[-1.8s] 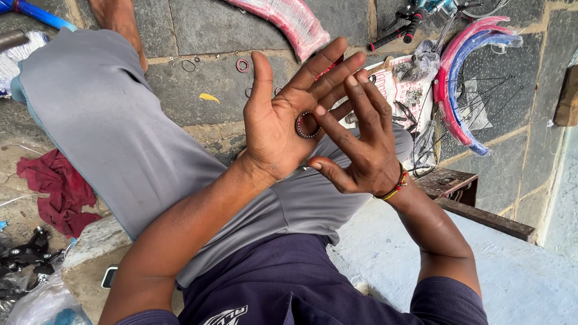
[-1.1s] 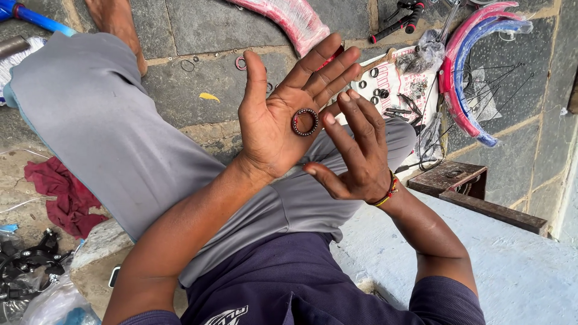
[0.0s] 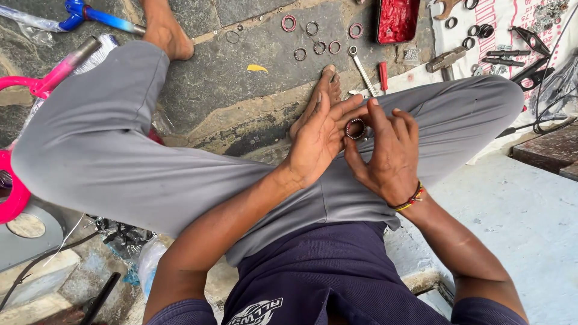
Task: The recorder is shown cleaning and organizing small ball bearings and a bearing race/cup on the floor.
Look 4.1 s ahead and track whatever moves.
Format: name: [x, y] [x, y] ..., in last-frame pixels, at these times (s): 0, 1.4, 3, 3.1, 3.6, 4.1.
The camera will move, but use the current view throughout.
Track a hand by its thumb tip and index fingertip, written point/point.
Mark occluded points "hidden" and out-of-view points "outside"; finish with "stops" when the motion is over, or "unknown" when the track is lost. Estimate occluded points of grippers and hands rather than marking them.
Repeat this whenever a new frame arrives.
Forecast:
ball bearing retainer ring: [356, 129] [298, 142] hidden hidden hidden hidden
left hand: [318, 93]/[331, 69] [261, 120]/[302, 116] [140, 86]/[139, 99] [134, 80]/[138, 91] outside outside
right hand: [352, 137]/[374, 99] [298, 154]/[303, 113] unknown

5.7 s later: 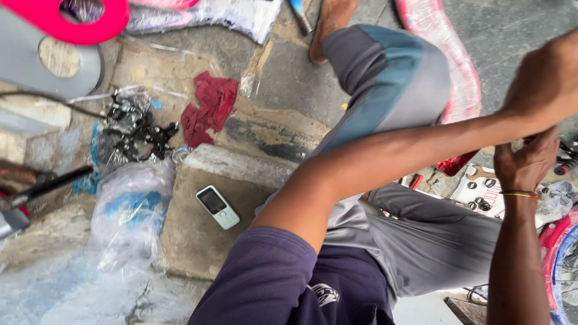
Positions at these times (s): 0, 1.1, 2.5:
ball bearing retainer ring: hidden outside [572, 142]
right hand: [505, 139]/[533, 124] outside [556, 142]/outside

